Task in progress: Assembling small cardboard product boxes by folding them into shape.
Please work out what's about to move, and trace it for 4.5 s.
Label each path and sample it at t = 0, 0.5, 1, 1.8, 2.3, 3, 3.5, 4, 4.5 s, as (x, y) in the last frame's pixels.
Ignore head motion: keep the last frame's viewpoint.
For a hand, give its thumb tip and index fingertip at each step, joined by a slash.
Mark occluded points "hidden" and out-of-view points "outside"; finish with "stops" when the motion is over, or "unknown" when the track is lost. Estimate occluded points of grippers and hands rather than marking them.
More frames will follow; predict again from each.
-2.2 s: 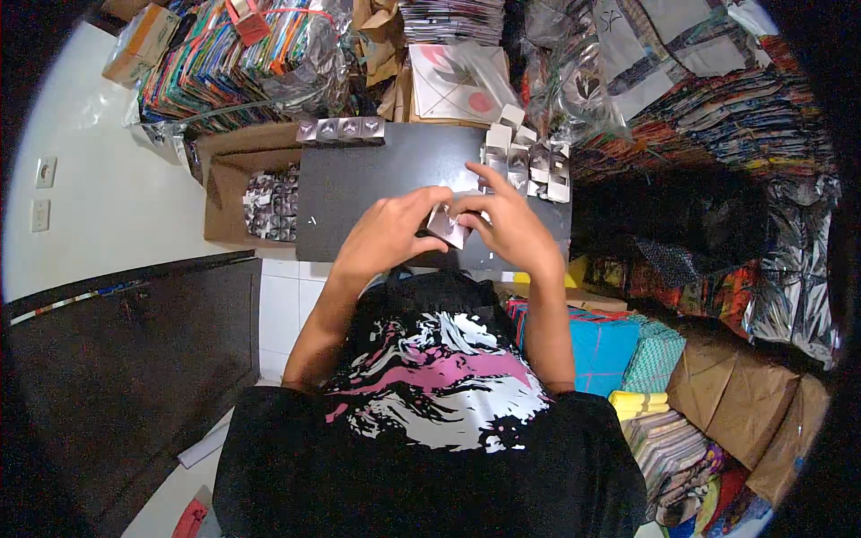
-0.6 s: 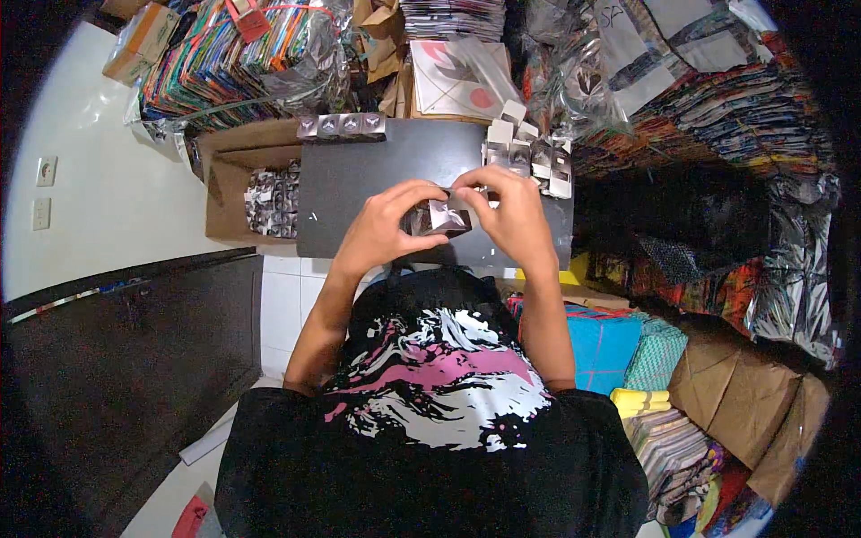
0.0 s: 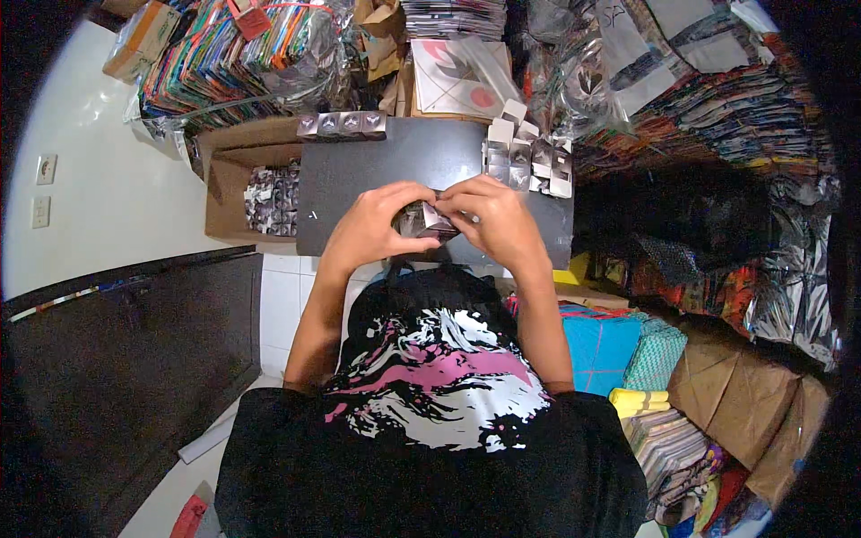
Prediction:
small purple-gray printed cardboard box: (426, 219) (420, 219) (417, 220) (426, 209) (437, 225) (421, 194) (413, 189) (417, 194) (418, 196)
left hand: (435, 239)/(430, 197) (428, 240)/(421, 199) (426, 241)/(419, 200) (430, 238)/(425, 188) (438, 250)/(442, 194) (397, 175)/(424, 176) (395, 178)/(404, 179) (408, 183)/(411, 191) (411, 188)/(409, 188)
right hand: (453, 217)/(445, 207) (445, 213)/(439, 203) (442, 214)/(434, 205) (461, 192)/(459, 178) (456, 211)/(452, 194) (449, 210)/(439, 196) (432, 209)/(422, 197) (432, 214)/(422, 203) (434, 220)/(426, 215)

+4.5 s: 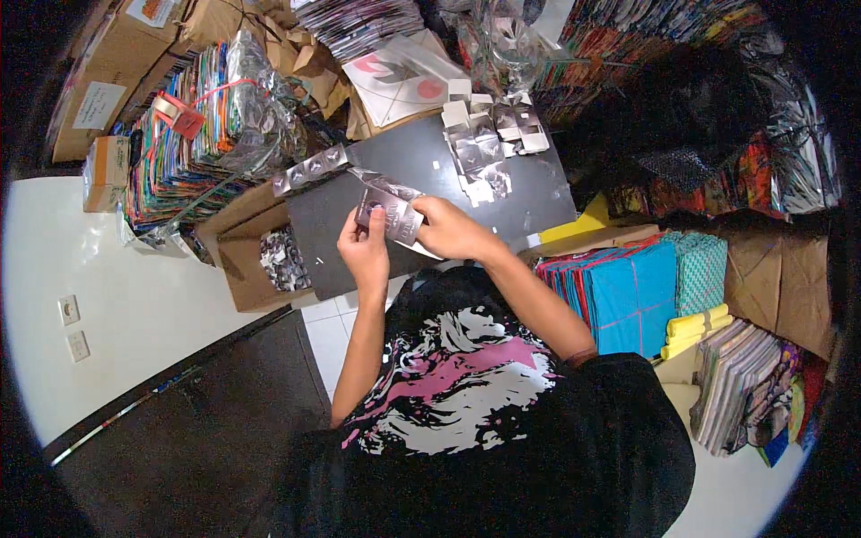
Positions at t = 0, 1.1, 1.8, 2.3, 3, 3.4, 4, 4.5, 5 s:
small purple-gray printed cardboard box: (387, 211) (395, 212) (399, 211) (400, 208) (363, 216) (351, 226) (311, 237) (292, 264) (301, 268)
left hand: (376, 207)/(378, 207) (354, 203)/(393, 190) (365, 207)/(378, 196) (365, 202)/(376, 192) (334, 214)/(364, 197) (319, 224)/(348, 205) (332, 263)/(294, 209) (321, 288)/(281, 230) (328, 294)/(288, 234)
right hand: (410, 228)/(403, 225) (423, 176)/(412, 168) (411, 227)/(389, 210) (414, 228)/(392, 211) (399, 197)/(391, 158) (361, 246)/(351, 189) (327, 237)/(320, 206) (316, 265)/(299, 253) (328, 272)/(312, 254)

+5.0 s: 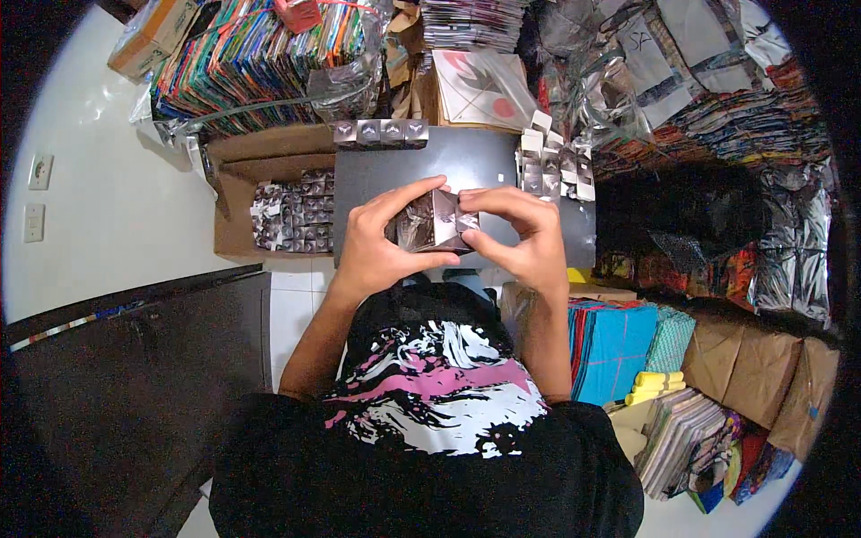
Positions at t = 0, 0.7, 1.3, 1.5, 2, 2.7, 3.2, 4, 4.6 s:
small purple-gray printed cardboard box: (437, 221) (436, 227) (438, 224) (443, 235) (442, 239) (441, 228) (438, 208) (431, 219) (445, 223)
left hand: (454, 259)/(442, 179) (453, 266)/(448, 189) (454, 262)/(445, 185) (454, 269)/(453, 193) (458, 272)/(461, 199) (459, 260)/(447, 189) (449, 245)/(419, 163) (438, 222)/(430, 188) (438, 221)/(439, 195)
right hand: (468, 236)/(463, 211) (468, 247)/(464, 221) (467, 240)/(461, 216) (477, 234)/(469, 183) (466, 242)/(457, 211) (461, 225)/(446, 194) (508, 196)/(456, 179) (440, 216)/(439, 191) (451, 209)/(441, 197)

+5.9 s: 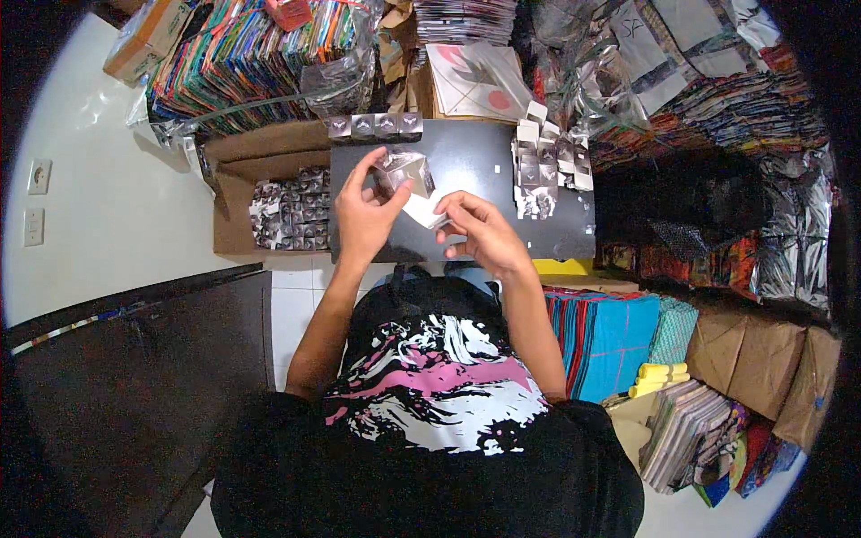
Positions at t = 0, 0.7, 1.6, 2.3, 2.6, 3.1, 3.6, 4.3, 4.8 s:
small purple-gray printed cardboard box: (406, 179) (436, 189) (448, 195) (448, 208) (443, 207) (441, 206) (436, 202) (452, 205) (451, 209)
left hand: (407, 185)/(386, 153) (429, 196)/(418, 167) (436, 193)/(430, 173) (454, 226)/(436, 171) (460, 233)/(437, 185) (457, 233)/(434, 186) (461, 233)/(432, 179) (438, 201)/(439, 170) (442, 209)/(445, 179)
right hand: (447, 207)/(438, 214) (455, 203)/(448, 191) (471, 201)/(475, 181) (473, 199)/(468, 176) (451, 223)/(458, 169) (449, 225)/(464, 173) (452, 229)/(457, 173) (463, 202)/(464, 178) (467, 202)/(457, 182)

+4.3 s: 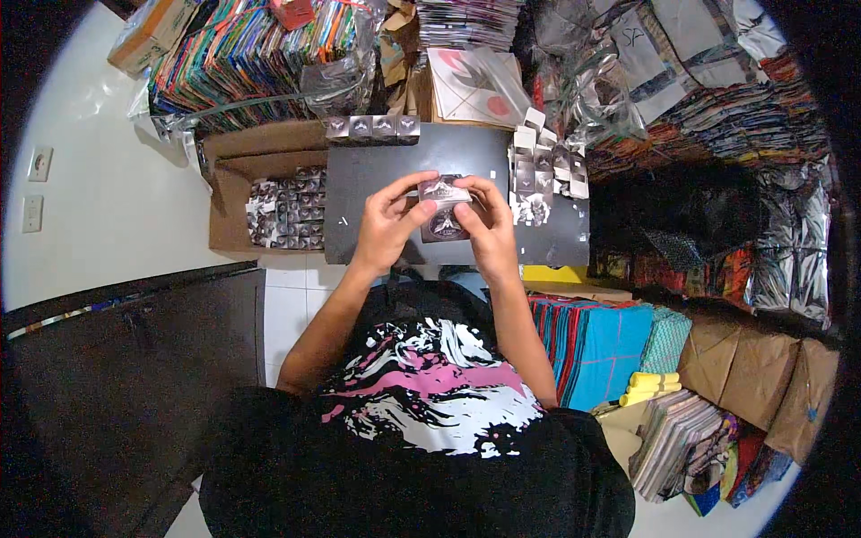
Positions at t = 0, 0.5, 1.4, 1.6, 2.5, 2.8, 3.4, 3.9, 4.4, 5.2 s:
small purple-gray printed cardboard box: (445, 208) (444, 213) (440, 215) (442, 209) (423, 206) (427, 213) (440, 197) (461, 141) (431, 130) (431, 129)
left hand: (431, 204)/(433, 173) (434, 212)/(439, 182) (426, 204)/(435, 183) (434, 207)/(434, 175) (421, 207)/(414, 194) (431, 223)/(415, 199) (446, 222)/(417, 191) (423, 195)/(404, 148) (416, 177)/(409, 128) (428, 230)/(411, 184)
right hand: (455, 206)/(458, 182) (459, 206)/(451, 186) (455, 203)/(447, 187) (453, 199)/(448, 184) (437, 220)/(445, 191) (444, 216)/(454, 189) (451, 208)/(453, 186) (458, 159)/(466, 131) (428, 148)/(435, 122) (509, 200)/(537, 182)

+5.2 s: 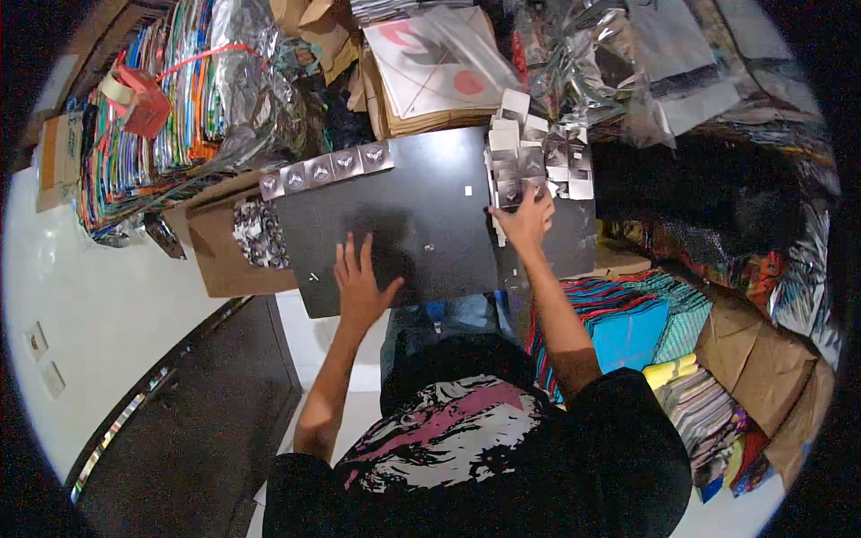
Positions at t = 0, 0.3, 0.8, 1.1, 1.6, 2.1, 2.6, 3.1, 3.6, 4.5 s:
small purple-gray printed cardboard box: (521, 192) (519, 186) (379, 270) (397, 335) (417, 335) (501, 262) (522, 250) (570, 263) (555, 254) (518, 269)
left hand: (400, 278)/(368, 235) (412, 300)/(382, 256) (405, 325)/(386, 234) (374, 409)/(416, 303) (423, 384)/(412, 300) (501, 271)/(491, 257) (502, 249)/(503, 246) (545, 297)/(549, 288) (549, 298)/(541, 289) (508, 284)/(499, 263)
right hand: (494, 210)/(527, 182) (499, 204)/(533, 182) (387, 336)/(392, 248) (415, 349)/(428, 287) (472, 338)/(437, 337) (573, 280)/(600, 221) (545, 250)/(536, 239) (597, 287)/(577, 200) (563, 276)/(552, 201) (535, 268)/(535, 230)

